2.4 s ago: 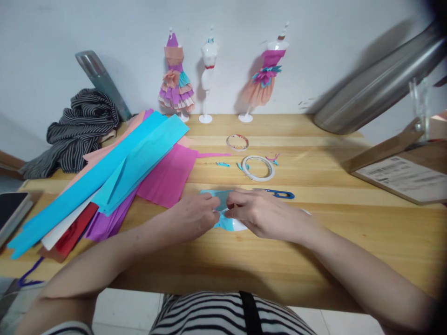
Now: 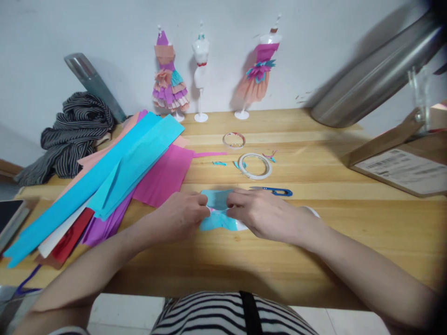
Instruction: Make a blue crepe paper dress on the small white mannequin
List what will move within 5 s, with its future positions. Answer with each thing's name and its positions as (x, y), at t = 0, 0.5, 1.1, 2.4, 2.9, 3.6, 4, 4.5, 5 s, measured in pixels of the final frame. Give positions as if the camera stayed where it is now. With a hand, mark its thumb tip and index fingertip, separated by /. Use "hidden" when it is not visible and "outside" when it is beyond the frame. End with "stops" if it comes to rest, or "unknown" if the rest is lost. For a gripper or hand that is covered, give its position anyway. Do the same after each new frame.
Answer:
small white mannequin: (240, 224) (239, 218) (238, 218) (237, 216) stops
left hand: (200, 213)/(201, 221) (197, 221)/(197, 224) (195, 217)/(196, 222) (195, 198)/(194, 203) (206, 185)/(210, 187) (203, 200)/(202, 205) (203, 204)/(201, 210) (200, 213)/(200, 217) (201, 236)/(209, 231)
right hand: (237, 212)/(238, 222) (241, 210)/(233, 219) (239, 210)/(230, 218) (241, 196)/(233, 204) (228, 191)/(228, 195) (225, 209)/(217, 197) (230, 207)/(224, 206) (227, 206)/(220, 212) (230, 207)/(223, 210)

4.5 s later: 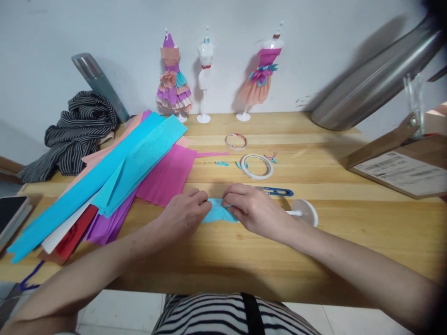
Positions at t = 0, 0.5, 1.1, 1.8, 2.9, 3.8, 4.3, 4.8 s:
small blue crepe paper piece: (219, 210) (217, 209) (219, 208) (219, 208) (219, 222) stops
blue thread snips: (277, 191) (277, 191) (277, 191) (277, 191) (277, 191) (277, 191) (284, 185) (291, 179)
left hand: (204, 211)/(203, 215) (205, 233)/(213, 229) (205, 226)/(216, 217) (205, 228)/(215, 219) (209, 249)/(217, 247) (233, 182)/(238, 183) (246, 170)/(247, 175) (236, 172)/(238, 175)
right hand: (231, 204)/(224, 210) (233, 205)/(226, 208) (228, 205)/(222, 209) (229, 205)/(225, 210) (268, 174)/(266, 177) (268, 183)/(267, 180) unknown

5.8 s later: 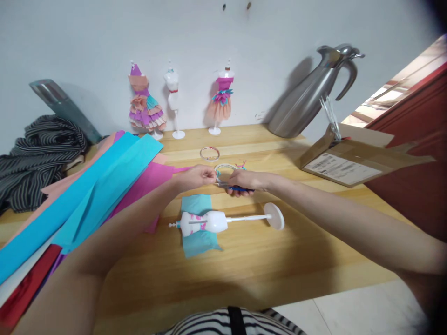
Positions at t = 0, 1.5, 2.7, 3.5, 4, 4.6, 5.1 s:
small white mannequin: (215, 221) (215, 221) (215, 221) (215, 221) (206, 223) (203, 221) (210, 221)
blue thread snips: (235, 188) hidden (245, 191) (240, 194) stops
left hand: (217, 182)/(211, 182) (216, 182)/(211, 182) (218, 178)/(211, 178) (203, 201)/(204, 200) (201, 221)/(203, 222) (197, 220)/(201, 220) (199, 222)/(197, 219)

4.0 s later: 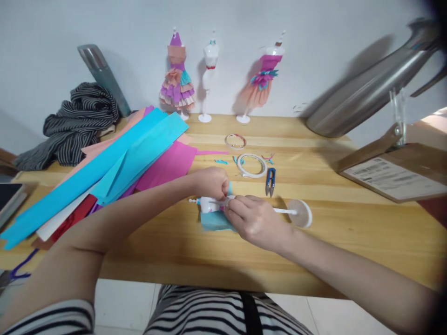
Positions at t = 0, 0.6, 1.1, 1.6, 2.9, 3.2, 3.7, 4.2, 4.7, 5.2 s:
small white mannequin: (223, 205) (219, 203) (227, 204) (230, 204) (226, 200) (226, 198) (225, 203) (222, 203) (234, 200) (236, 201)
left hand: (220, 200)/(222, 202) (217, 199)/(221, 200) (218, 201)/(218, 198) (218, 199)/(218, 197) (219, 197)/(219, 199) (219, 190)/(220, 193) (207, 189)/(212, 192) (210, 194)/(215, 199) (202, 215)/(215, 213) (206, 227)/(204, 235)
right hand: (228, 209)/(233, 218) (224, 210)/(226, 218) (226, 213)/(228, 218) (234, 216)/(231, 218) (226, 214)/(224, 213) (227, 214)/(222, 214) (229, 203)/(221, 201) (221, 212)/(222, 198) (234, 207)/(227, 194) (242, 223)/(244, 233)

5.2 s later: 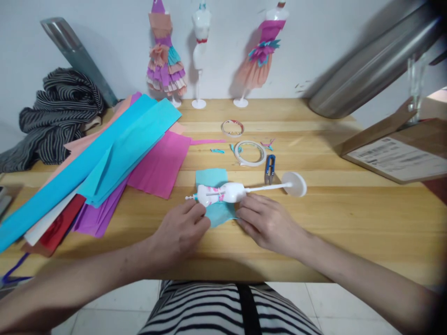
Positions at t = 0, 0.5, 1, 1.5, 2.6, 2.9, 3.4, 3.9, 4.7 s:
small blue crepe paper piece: (219, 211) (218, 211) (222, 206) (224, 203) (220, 203) (223, 206) (220, 210) (220, 214) (218, 205)
left hand: (202, 221)/(201, 229) (211, 197)/(209, 199) (222, 225)/(211, 215) (214, 203)/(211, 206) (209, 200)/(207, 205) (205, 206)/(207, 210) (213, 227)/(208, 210) (210, 218)/(209, 214) (207, 219)/(205, 218)
right hand: (240, 215)/(242, 225) (240, 217)/(241, 224) (238, 210)/(239, 215) (239, 200)/(237, 204) (232, 206)/(230, 205) (230, 204)/(225, 203) (231, 209)/(227, 213) (229, 210)/(221, 204) (240, 188)/(227, 175)

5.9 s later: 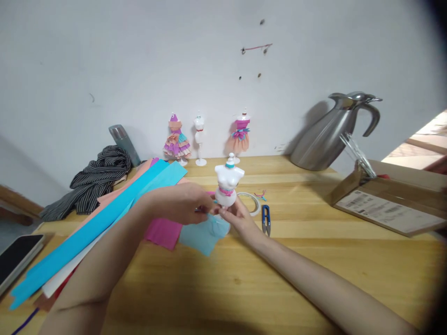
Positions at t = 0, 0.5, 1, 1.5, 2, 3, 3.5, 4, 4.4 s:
small blue crepe paper piece: (205, 234) (215, 224) (235, 251) (237, 259) (232, 245) (230, 243) (222, 195) (222, 198) (224, 204)
left hand: (202, 215)/(200, 220) (202, 214)/(201, 221) (220, 238)/(218, 237) (231, 250)/(228, 236) (222, 256)/(217, 253) (210, 245)/(204, 238) (200, 194)/(196, 192) (198, 186)/(198, 183) (197, 193)/(198, 190)
right hand: (220, 209)/(217, 194) (241, 205)/(240, 186) (222, 236)/(229, 242) (227, 247)/(237, 249) (245, 239)/(245, 239) (262, 226)/(264, 232) (255, 189)/(255, 190) (260, 188)/(255, 187) (261, 191)/(257, 188)

